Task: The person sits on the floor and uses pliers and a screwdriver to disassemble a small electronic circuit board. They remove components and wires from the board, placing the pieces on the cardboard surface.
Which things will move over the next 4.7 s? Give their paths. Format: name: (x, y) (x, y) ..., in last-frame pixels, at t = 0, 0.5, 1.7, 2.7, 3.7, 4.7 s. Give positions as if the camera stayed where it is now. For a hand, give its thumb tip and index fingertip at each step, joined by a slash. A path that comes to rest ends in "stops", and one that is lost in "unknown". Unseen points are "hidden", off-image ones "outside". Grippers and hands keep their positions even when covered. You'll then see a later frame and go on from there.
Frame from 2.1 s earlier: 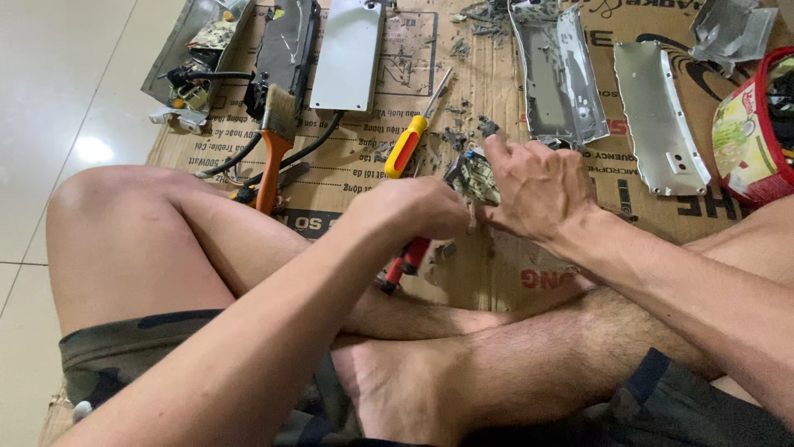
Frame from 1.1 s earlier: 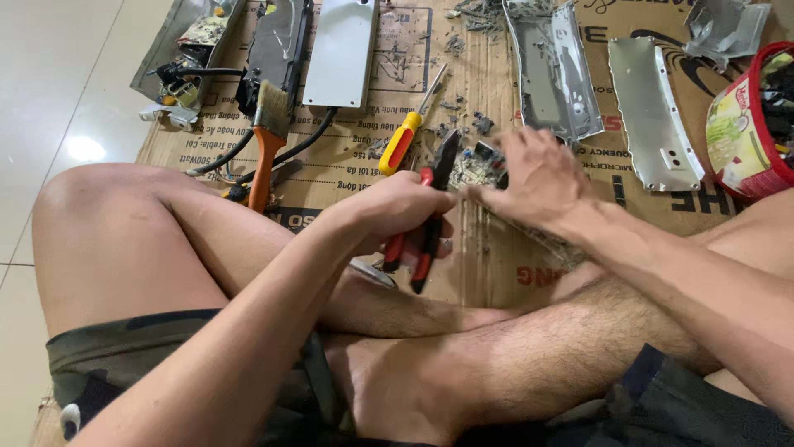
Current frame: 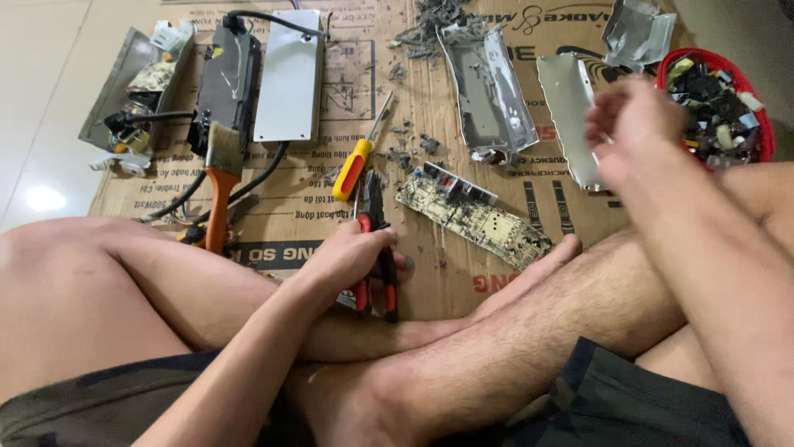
red and black handled pliers: (375, 242) (371, 245) (282, 187) (270, 210) stops
beige circuit board: (474, 216) (474, 216) (447, 228) (462, 221) stops
wooden-handled screwdriver: hidden hidden (322, 223) (341, 244) (363, 242) (359, 245)
left hand: (396, 234)/(401, 260) (398, 240)/(397, 259) (309, 210)/(269, 191) (346, 246)/(362, 237) (366, 253)/(361, 256) (358, 261)/(369, 265)
right hand: (620, 94)/(607, 86) (550, 112)/(552, 113) (404, 208)/(411, 197) (432, 256)/(414, 208) stops

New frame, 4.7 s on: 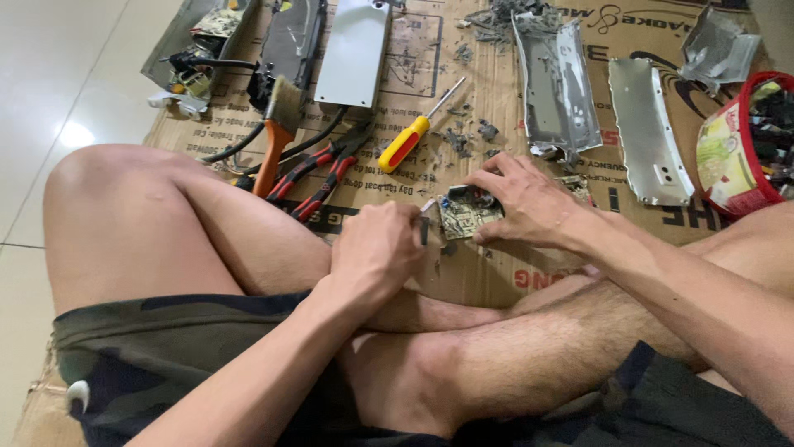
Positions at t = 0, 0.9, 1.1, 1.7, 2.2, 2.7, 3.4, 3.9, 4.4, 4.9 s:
wooden-handled screwdriver: (416, 214) (429, 217) (433, 214) (434, 218) (426, 219) (433, 219) (425, 214) (401, 208) (412, 218) (412, 206)
left hand: (412, 230)/(419, 236) (420, 246)/(429, 217) (424, 247)/(430, 221) (428, 244)/(431, 216) (430, 226)/(435, 217) (431, 250)/(427, 216) (423, 226)/(429, 226) (408, 206)/(414, 208) (412, 219)/(426, 215) (421, 215)/(441, 207)

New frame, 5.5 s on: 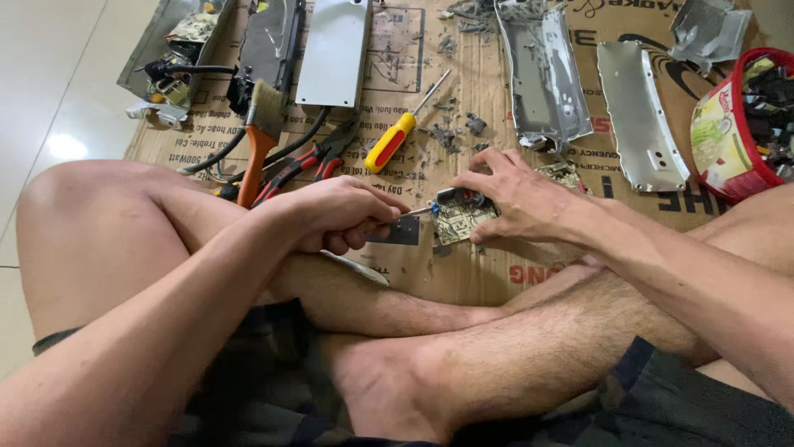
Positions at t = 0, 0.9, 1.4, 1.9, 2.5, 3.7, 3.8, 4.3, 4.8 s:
red and black handled pliers: (313, 161) (313, 161) (313, 161) (324, 158) (368, 178) (365, 188) (369, 194) (372, 218) (368, 189)
beige circuit board: (506, 204) (504, 202) (517, 186) (518, 188) (517, 189) (507, 200) stops
wooden-handled screwdriver: (395, 217) (397, 215) (372, 187) (364, 210) stops
left hand: (396, 214)/(407, 208) (410, 221)/(425, 216) (384, 188)/(383, 189) (322, 192)/(301, 164) (347, 178)/(349, 167) (377, 197)/(353, 188) (385, 197)/(358, 198) (389, 232)/(379, 243) (362, 194)/(347, 195)
right hand: (472, 241)/(452, 188) (472, 240)/(455, 188) (473, 216)/(472, 156) (471, 207)/(444, 176) (469, 210)/(466, 160) (456, 218)/(459, 167) stops

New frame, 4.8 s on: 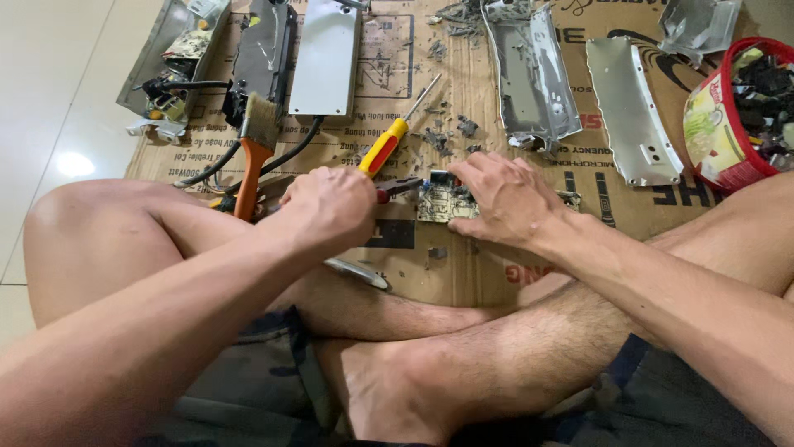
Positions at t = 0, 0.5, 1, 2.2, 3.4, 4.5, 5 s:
red and black handled pliers: (360, 196) (352, 200) (356, 203) (377, 237) (388, 216) (353, 192) (353, 189)
left hand: (356, 201)/(341, 203) (367, 214)/(351, 193) (367, 207)/(355, 193) (413, 231)/(411, 245) (409, 207)/(414, 220) (349, 197)/(350, 180) (355, 198)/(365, 176)
right hand: (450, 218)/(454, 173) (448, 222)/(453, 173) (441, 223)/(453, 174) (431, 207)/(444, 161) outside/(772, 98) (460, 232)/(458, 183) (467, 229)/(457, 179)

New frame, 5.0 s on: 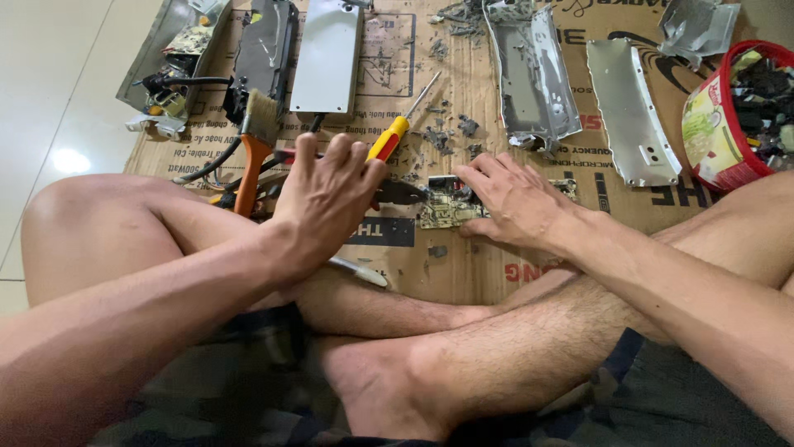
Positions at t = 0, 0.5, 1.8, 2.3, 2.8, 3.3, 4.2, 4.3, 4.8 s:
red and black handled pliers: (354, 185) (359, 186) (365, 215) (373, 227) (366, 187) (352, 186) stops
left hand: (355, 194)/(365, 172) (353, 190)/(356, 170) (381, 223)/(364, 227) (398, 228)/(395, 243) (377, 191)/(370, 190) (361, 199)/(352, 173) (359, 194)/(364, 171) (360, 190)/(366, 168) (362, 197)/(352, 185)

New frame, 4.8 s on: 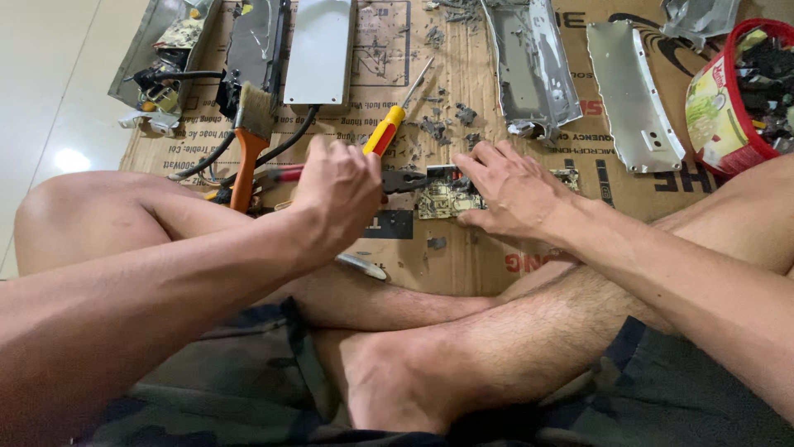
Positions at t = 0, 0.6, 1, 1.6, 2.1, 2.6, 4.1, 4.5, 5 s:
red and black handled pliers: (350, 181) (387, 221) (378, 220) (337, 154) (310, 161) (311, 170) stops
beige circuit board: (498, 192) (498, 191) (502, 194) (495, 194) (505, 185) (496, 176) (496, 180) (500, 176) (503, 174)
orange-handled paintbrush: (249, 143) (249, 143) (249, 143) (249, 143) (249, 143) (249, 129) (374, 144) (388, 169) (388, 169)
left hand: (358, 190)/(348, 178) (406, 224)/(396, 239) (408, 223)/(409, 229) (326, 166)/(321, 151) (358, 219)/(338, 201) (281, 158)/(230, 149) (292, 142)/(306, 140) (246, 197)/(235, 186) (302, 239)/(305, 231)
right hand: (460, 219)/(460, 171) (457, 213)/(461, 178) (457, 215)/(463, 175) (435, 213)/(410, 169) (466, 209)/(469, 157) (466, 205)/(466, 150) (457, 204)/(467, 153) (459, 203)/(471, 152) (463, 202)/(474, 152)

